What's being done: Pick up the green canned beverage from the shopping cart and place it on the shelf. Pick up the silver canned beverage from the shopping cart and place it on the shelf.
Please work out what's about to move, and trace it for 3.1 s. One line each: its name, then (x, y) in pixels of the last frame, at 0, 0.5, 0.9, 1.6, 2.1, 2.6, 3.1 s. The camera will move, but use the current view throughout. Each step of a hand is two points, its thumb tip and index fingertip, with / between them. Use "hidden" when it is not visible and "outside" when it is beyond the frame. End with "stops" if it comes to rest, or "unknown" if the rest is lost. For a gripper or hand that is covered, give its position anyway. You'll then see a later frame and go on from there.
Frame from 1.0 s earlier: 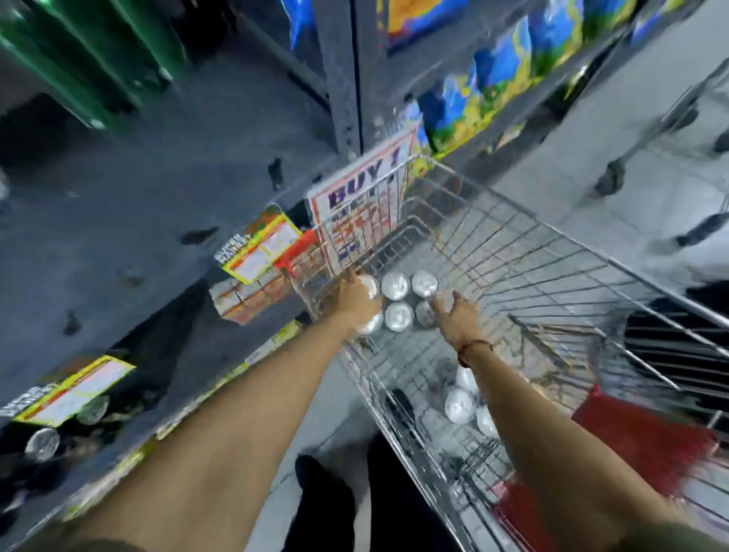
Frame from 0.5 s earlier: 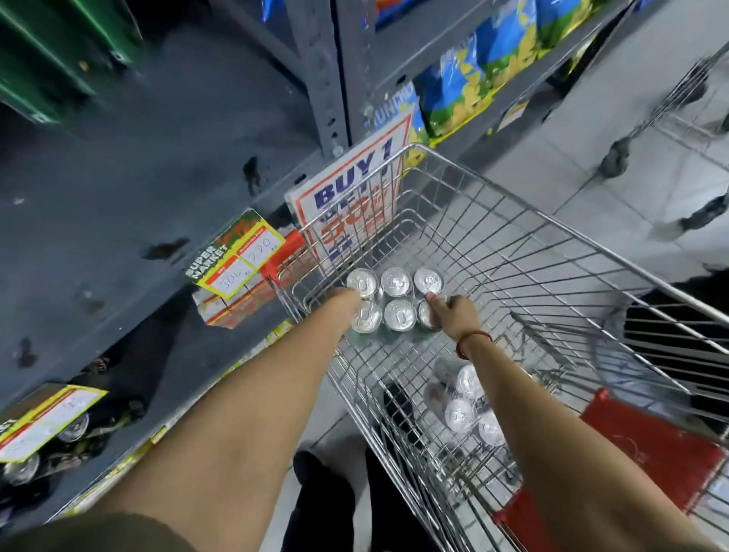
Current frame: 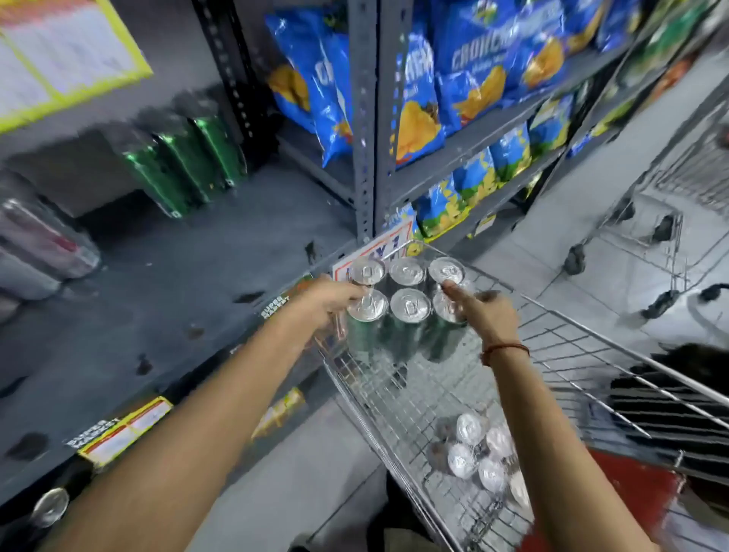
six-pack of green cans: (404, 307) (302, 218) (254, 220) (236, 235) stops
six-pack of silver cans: (482, 455) (482, 455) (482, 455) (482, 455) (482, 455) (494, 454) (488, 383)
left hand: (371, 293)/(362, 300) (238, 213)/(238, 214) (203, 209)/(195, 211) (371, 327)/(356, 301) (440, 398)/(420, 377) (463, 437)/(452, 437) (445, 347)/(441, 353)
right hand: (444, 279)/(459, 314) (309, 151)/(340, 178) (256, 148)/(290, 166) (412, 274)/(416, 284) (512, 436)/(544, 453) (514, 432)/(527, 468) (515, 364)/(537, 391)

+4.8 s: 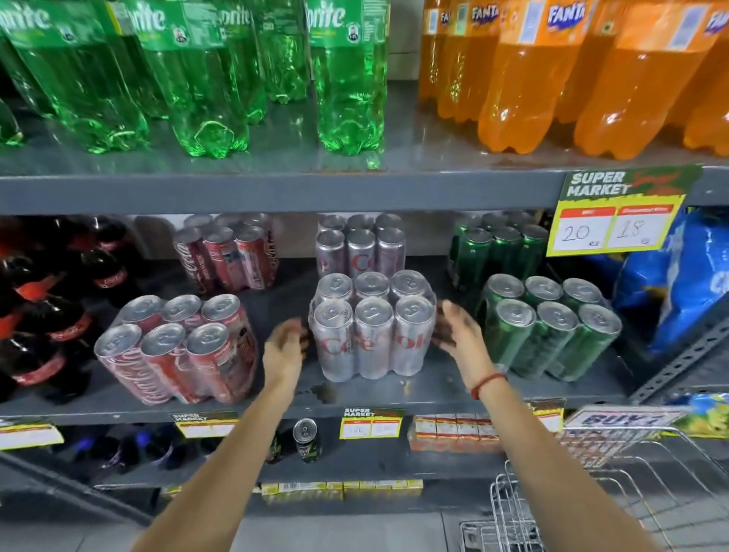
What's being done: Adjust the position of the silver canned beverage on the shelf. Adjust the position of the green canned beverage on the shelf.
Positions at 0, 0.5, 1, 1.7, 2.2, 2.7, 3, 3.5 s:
six-pack of green cans: (547, 326) (547, 326) (547, 326) (547, 326) (544, 327) (548, 331) (553, 338) (554, 339)
six-pack of silver cans: (371, 324) (371, 328) (368, 337) stops
left hand: (300, 329)/(306, 324) (347, 395)/(322, 345) (345, 398)/(322, 355) (349, 410)/(309, 383) (494, 386)/(464, 335) (514, 390)/(477, 340) (516, 393)/(481, 347) (517, 393)/(482, 356)
right hand: (437, 308)/(432, 308) (399, 395)/(417, 344) (397, 398)/(418, 354) (439, 388)/(465, 355) (550, 383)/(584, 349) (557, 386)/(578, 357) (562, 395)/(582, 362) (564, 395)/(584, 361)

